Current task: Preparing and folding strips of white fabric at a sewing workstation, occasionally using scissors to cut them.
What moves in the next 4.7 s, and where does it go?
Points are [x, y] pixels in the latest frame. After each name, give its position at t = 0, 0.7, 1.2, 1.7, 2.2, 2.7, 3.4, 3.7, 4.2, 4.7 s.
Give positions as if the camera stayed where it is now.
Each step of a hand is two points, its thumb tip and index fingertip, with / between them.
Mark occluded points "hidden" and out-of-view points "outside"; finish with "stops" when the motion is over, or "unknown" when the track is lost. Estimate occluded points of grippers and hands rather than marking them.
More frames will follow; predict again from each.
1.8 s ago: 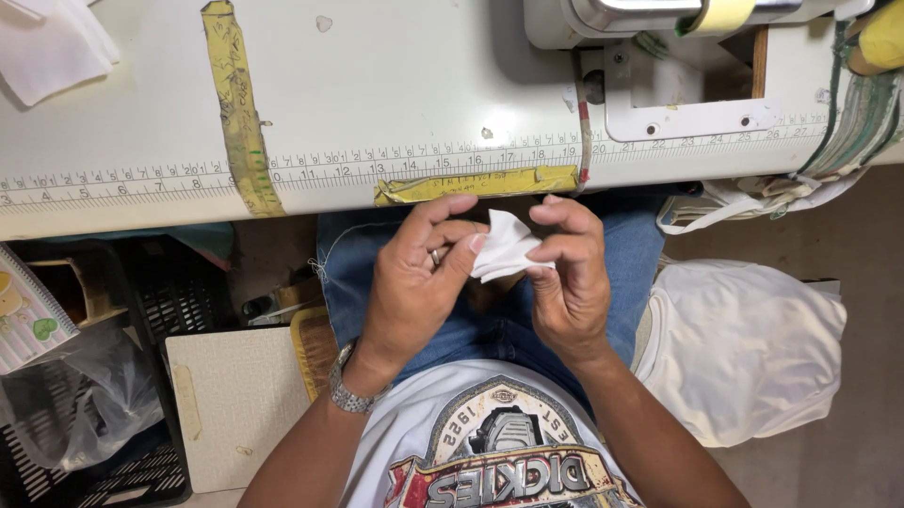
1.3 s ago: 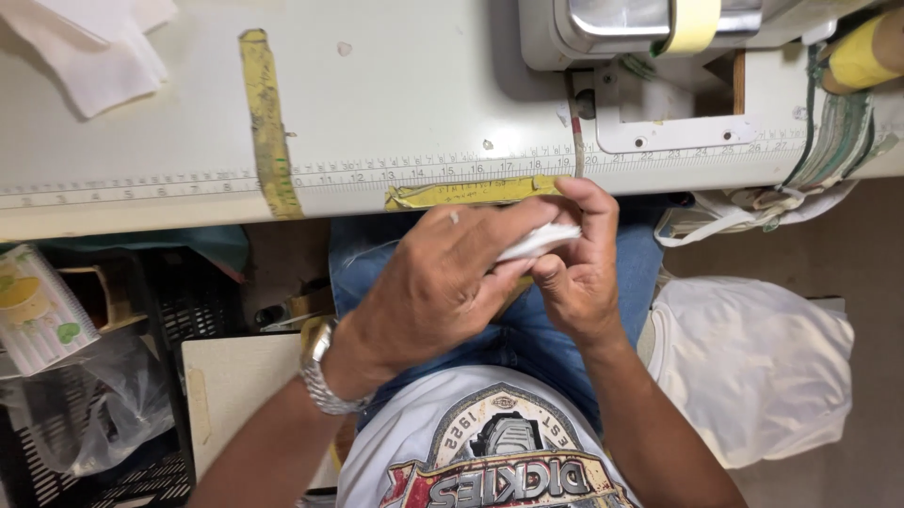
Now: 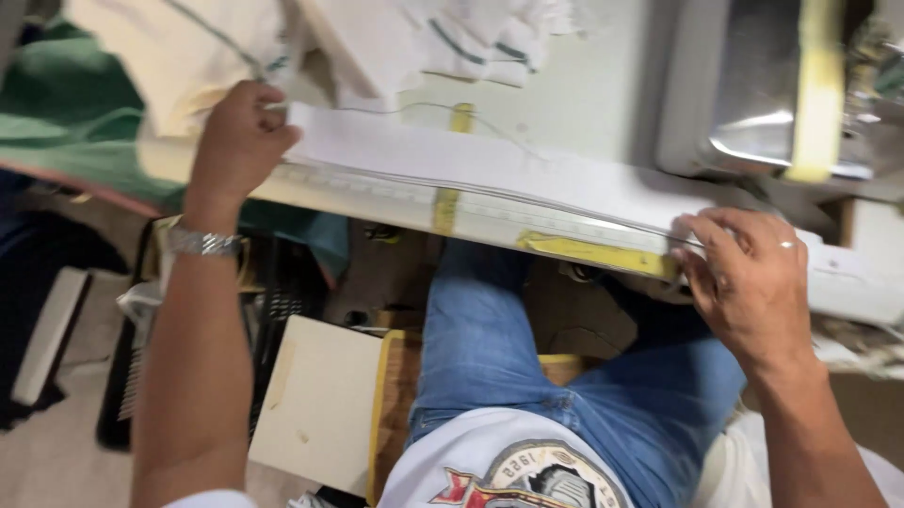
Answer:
stack of long white fabric strips: [487, 172] [468, 174] [519, 186] [470, 179] [463, 180] [463, 179] [457, 181] [447, 184] [403, 168] [431, 159]
black-handled scissors: hidden hidden outside outside [648, 268] [618, 239] [642, 233] [659, 228] [761, 305] outside
left hand: [302, 129]/[281, 97] [253, 131]/[248, 120] [451, 167]/[463, 153] [575, 206]/[572, 217] [582, 212]/[580, 213] [588, 219]/[583, 219] [589, 208]/[580, 211] [581, 217]/[571, 223] [561, 199]/[560, 192] [581, 244]/[606, 219]
right hand: [680, 243]/[685, 222] [628, 226]/[619, 218] outside outside [604, 384]/[565, 338] [566, 324]/[565, 299] [559, 331]/[560, 296] [562, 323]/[557, 285] [582, 352]/[585, 301] outside

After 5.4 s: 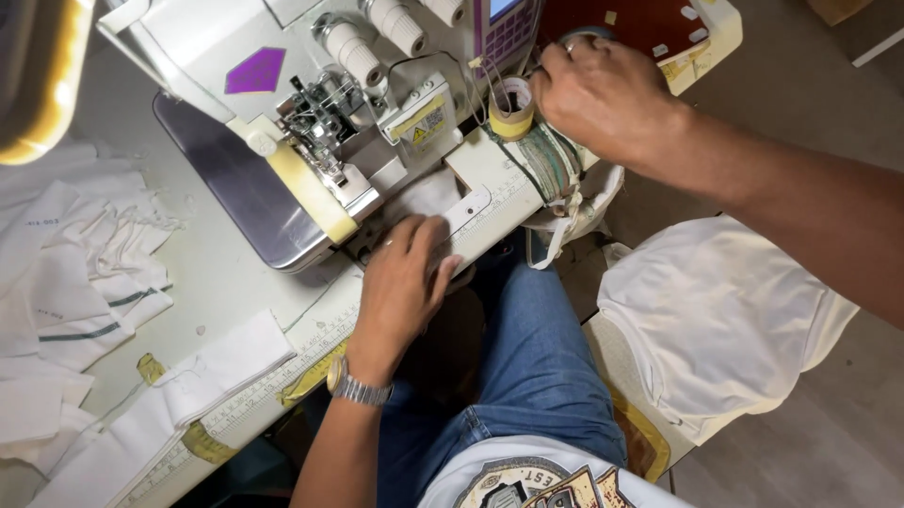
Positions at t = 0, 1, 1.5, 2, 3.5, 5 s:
stack of long white fabric strips: [177, 399] [177, 399] [185, 406] outside [266, 340] hidden
black-handled scissors: [579, 42] hidden hidden [531, 76] stops
left hand: [459, 257]/[443, 223] [259, 417]/[229, 407] outside outside [394, 269]/[395, 256] [43, 480]/[28, 442]

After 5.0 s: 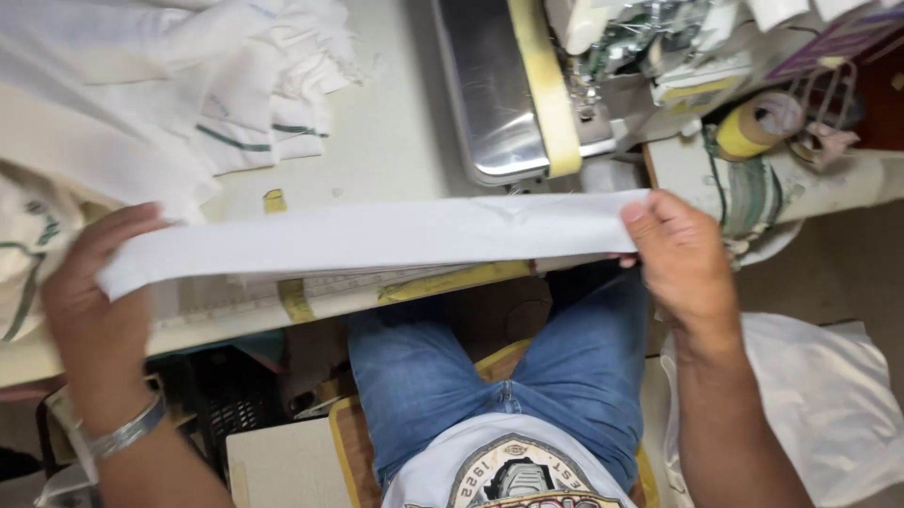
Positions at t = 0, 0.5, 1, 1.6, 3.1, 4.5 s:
white fabric strip: [381, 236] [493, 307] [535, 308] [577, 236] [500, 49] [500, 49]
white fabric strip: hidden hidden hidden hidden [575, 216] [546, 300]
left hand: [150, 265]/[154, 224] [437, 348]/[446, 321] [545, 291]/[530, 300] [566, 201]/[577, 190] [569, 225]/[563, 220] [553, 274]/[542, 283]
right hand: [628, 204]/[621, 226] [569, 269]/[567, 286] [553, 299]/[535, 292] [603, 197]/[586, 205] [660, 236]/[653, 228] [562, 281]/[542, 275]

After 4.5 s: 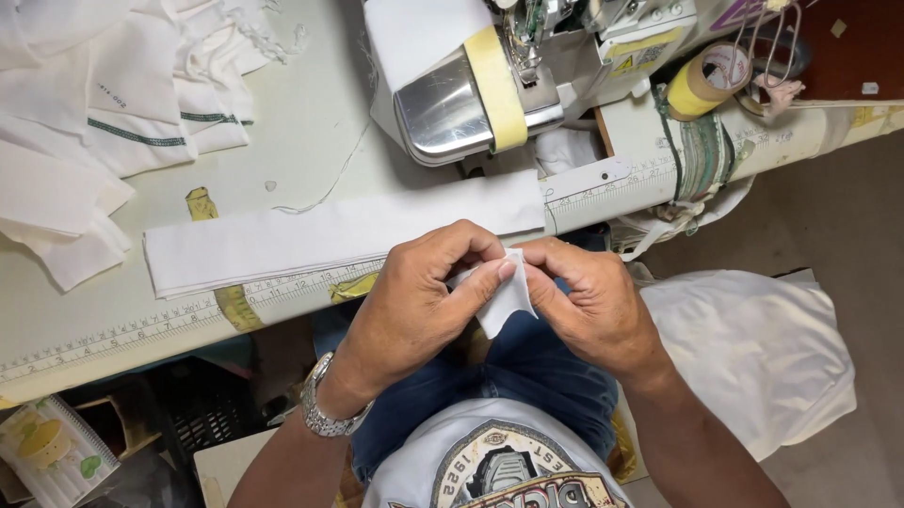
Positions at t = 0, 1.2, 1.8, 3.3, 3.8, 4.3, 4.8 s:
white fabric strip: [503, 294] [509, 110] [422, 36] stops
white fabric strip: hidden hidden hidden [408, 211] [318, 272] [501, 299] [494, 292]
left hand: [507, 266]/[497, 275] [497, 64]/[491, 59] [506, 199]/[520, 182] [347, 234]/[330, 164] [139, 293]/[115, 271] [515, 264]/[508, 271] [505, 264]/[495, 239]
right hand: [519, 270]/[500, 265] [545, 106]/[559, 109] [623, 194]/[623, 183] [509, 175]/[499, 197] [535, 225]/[535, 246] [521, 267]/[502, 259] [518, 267]/[495, 269]

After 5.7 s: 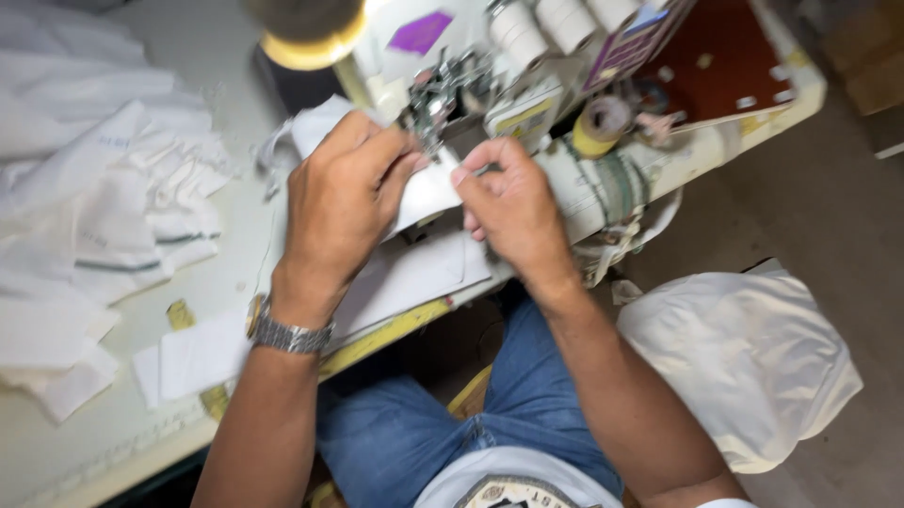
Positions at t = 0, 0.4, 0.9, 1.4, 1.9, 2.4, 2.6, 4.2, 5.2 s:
white fabric strip: hidden hidden [393, 424] [371, 386] [415, 389] [435, 380] [428, 372] hidden hidden
white fabric strip: [319, 124] [350, 180] [385, 246] [419, 307] [401, 299] [388, 291] [377, 296] hidden hidden
white fabric strip: [427, 190] [339, 186] stops
left hand: [418, 156]/[413, 155] [290, 108]/[269, 102] [361, 391]/[348, 348] [381, 394]/[379, 359] [402, 399]/[410, 383] [440, 408]/[421, 375] [404, 388]/[402, 381] outside/[16, 201] [252, 335]/[250, 281]
right hand: [454, 175]/[465, 175] [460, 197]/[467, 195] [470, 323]/[456, 311] [455, 298]/[448, 280] [430, 383]/[423, 381] [438, 401]/[449, 394] [457, 366]/[472, 359] [535, 294]/[529, 262] [501, 212]/[491, 220]

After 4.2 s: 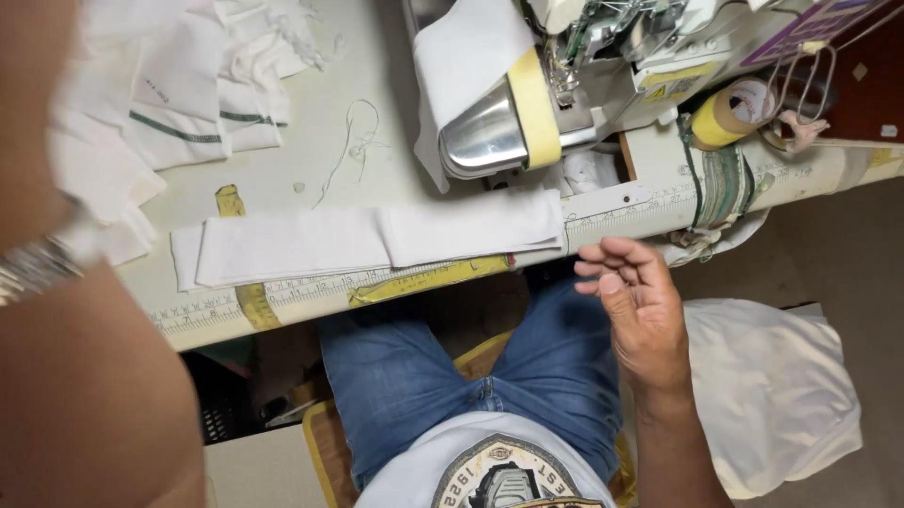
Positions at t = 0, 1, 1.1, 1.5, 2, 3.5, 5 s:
white fabric strip: hidden [450, 215] [416, 219] [469, 279] [513, 311] [492, 39] [473, 48]
left hand: [73, 32]/[109, 14] [300, 241]/[314, 184] [169, 255]/[188, 192] [416, 284]/[426, 287] [534, 284]/[512, 290] [466, 26]/[467, 2] [54, 242]/[29, 243]
right hand: [611, 276]/[610, 241] [614, 177]/[593, 185] [629, 178]/[618, 201] [536, 251]/[530, 262] [538, 287]/[525, 276] [601, 153]/[612, 147] [604, 211]/[599, 227]

